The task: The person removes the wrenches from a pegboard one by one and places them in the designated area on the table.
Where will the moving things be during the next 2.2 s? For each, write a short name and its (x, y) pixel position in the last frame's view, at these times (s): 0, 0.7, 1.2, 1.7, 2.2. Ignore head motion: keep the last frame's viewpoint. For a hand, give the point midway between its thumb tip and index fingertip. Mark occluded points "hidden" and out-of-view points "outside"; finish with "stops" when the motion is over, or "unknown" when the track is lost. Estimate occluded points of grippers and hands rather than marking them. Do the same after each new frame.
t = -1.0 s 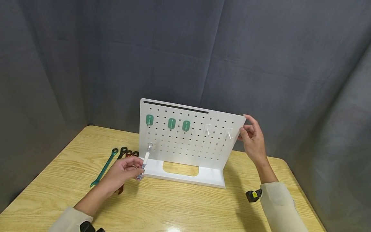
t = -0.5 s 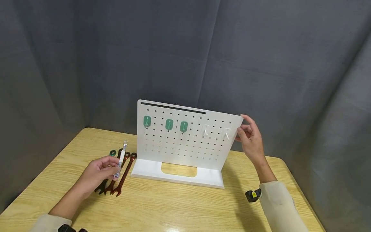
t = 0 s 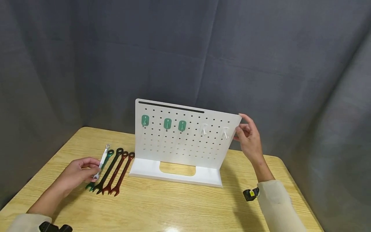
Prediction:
small silver wrench with white handle: (102, 162) (93, 165) stops
left hand: (108, 164) (98, 167) stops

